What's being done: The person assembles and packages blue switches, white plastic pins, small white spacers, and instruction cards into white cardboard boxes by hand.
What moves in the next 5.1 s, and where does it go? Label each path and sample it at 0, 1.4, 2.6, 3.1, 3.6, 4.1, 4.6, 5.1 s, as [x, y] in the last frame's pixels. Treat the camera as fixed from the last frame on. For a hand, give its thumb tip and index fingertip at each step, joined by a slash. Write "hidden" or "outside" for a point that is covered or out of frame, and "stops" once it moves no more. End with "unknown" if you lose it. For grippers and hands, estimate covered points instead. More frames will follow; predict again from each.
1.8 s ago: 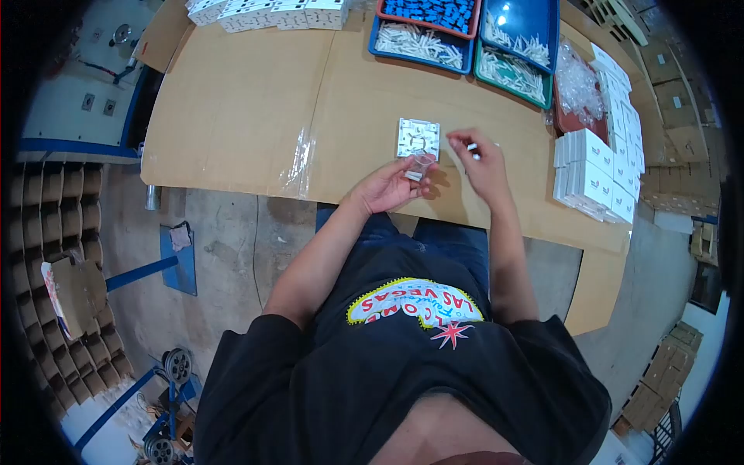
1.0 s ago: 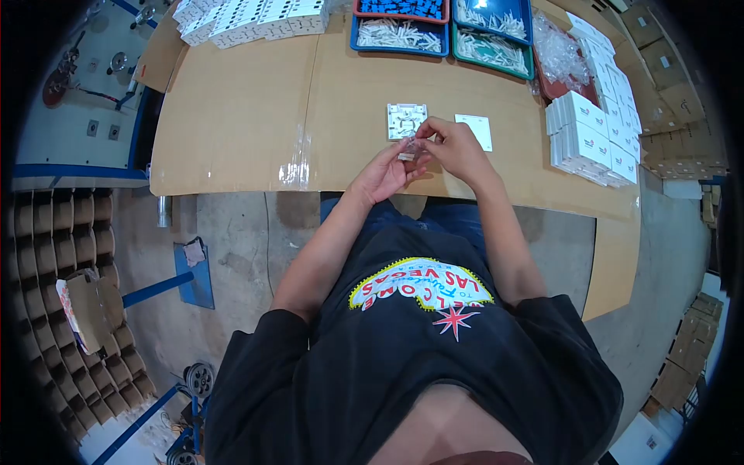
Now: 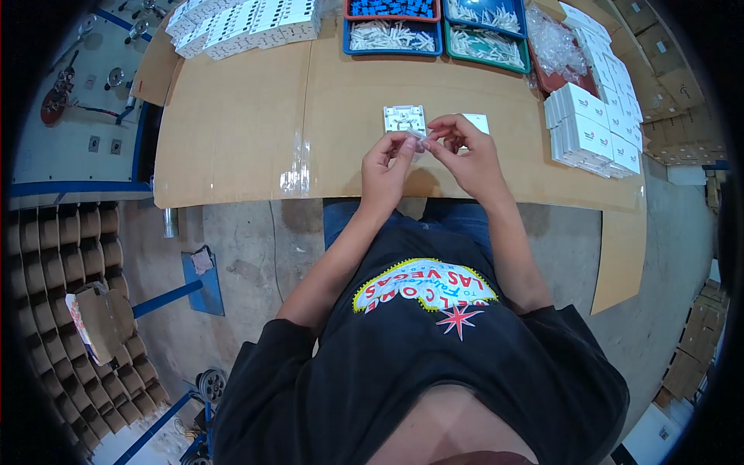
right hand: [429, 144]/[432, 130] [430, 149]/[429, 142] [425, 147]/[425, 139] [422, 149]/[423, 141] stops

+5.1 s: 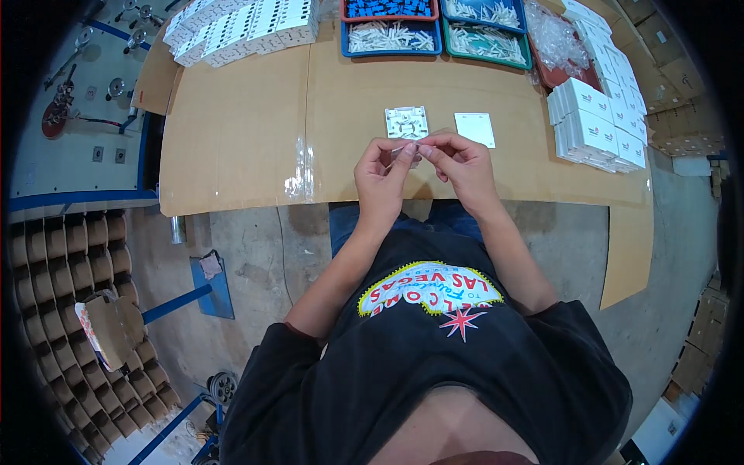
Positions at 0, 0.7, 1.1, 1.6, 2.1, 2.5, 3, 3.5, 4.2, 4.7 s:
small clear plastic bag of white parts: [405, 152] [409, 149] [417, 148] [418, 148] [419, 153] [414, 162] [410, 127] [411, 129] stops
left hand: [410, 147]/[407, 143] [373, 135]/[402, 136] [403, 148]/[407, 143] [400, 149]/[404, 143] [409, 164]/[405, 149] [407, 168]/[407, 153] [403, 130]/[402, 122] [410, 140]/[403, 131] [418, 151]/[409, 133] [418, 152]/[411, 135]
right hand: [424, 149]/[420, 144] [433, 147]/[428, 140] [428, 155]/[425, 134] [424, 163]/[421, 142] [428, 162]/[424, 140] [425, 161]/[421, 152] [420, 126]/[418, 122] [424, 131]/[423, 128] [428, 130]/[425, 125] [435, 121]/[431, 117]

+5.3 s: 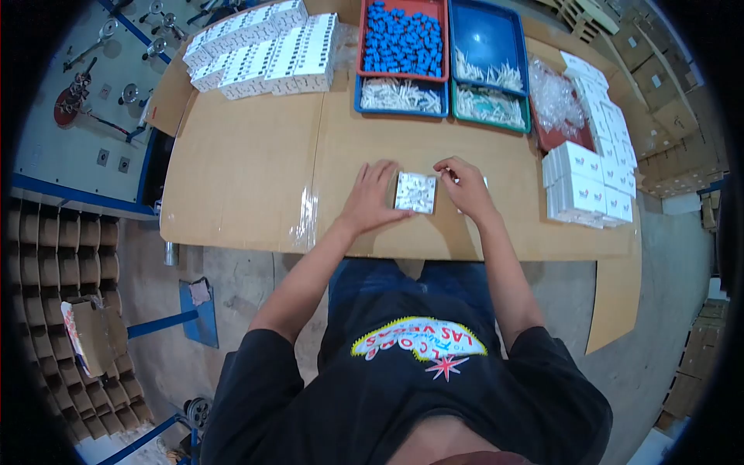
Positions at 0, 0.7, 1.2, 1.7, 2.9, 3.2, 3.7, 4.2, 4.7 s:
small clear plastic bag of white parts: [416, 193] [416, 193] [416, 193] [416, 193] [416, 193] [416, 193] [416, 193] [416, 193] [407, 180]
white square switch body: [415, 193] [415, 193] [415, 193] [415, 193] [415, 193] [415, 193] [415, 193] [414, 191] [406, 180]
flat white square cover plate: [485, 183] [485, 183] [485, 183] [485, 183] [485, 183] [485, 183] [485, 183] [485, 183] [469, 194]
small blue switch: hidden hidden [418, 11] [424, 155] [402, 175] [402, 176] [401, 177] [402, 177] [393, 168]
left hand: [411, 214]/[396, 166] [412, 208]/[394, 168] [412, 207]/[395, 168] [412, 212]/[397, 170] [412, 210]/[395, 168] [412, 212]/[395, 169] [409, 210]/[396, 168] [410, 209]/[398, 168] [414, 198]/[394, 162]
right hand: [444, 172]/[439, 169] [420, 13]/[416, 7] [418, 16]/[418, 9] [433, 155]/[426, 146] [404, 184]/[404, 169] [406, 185]/[405, 171] [404, 186]/[406, 169] [424, 193]/[433, 175] [470, 199]/[483, 191]

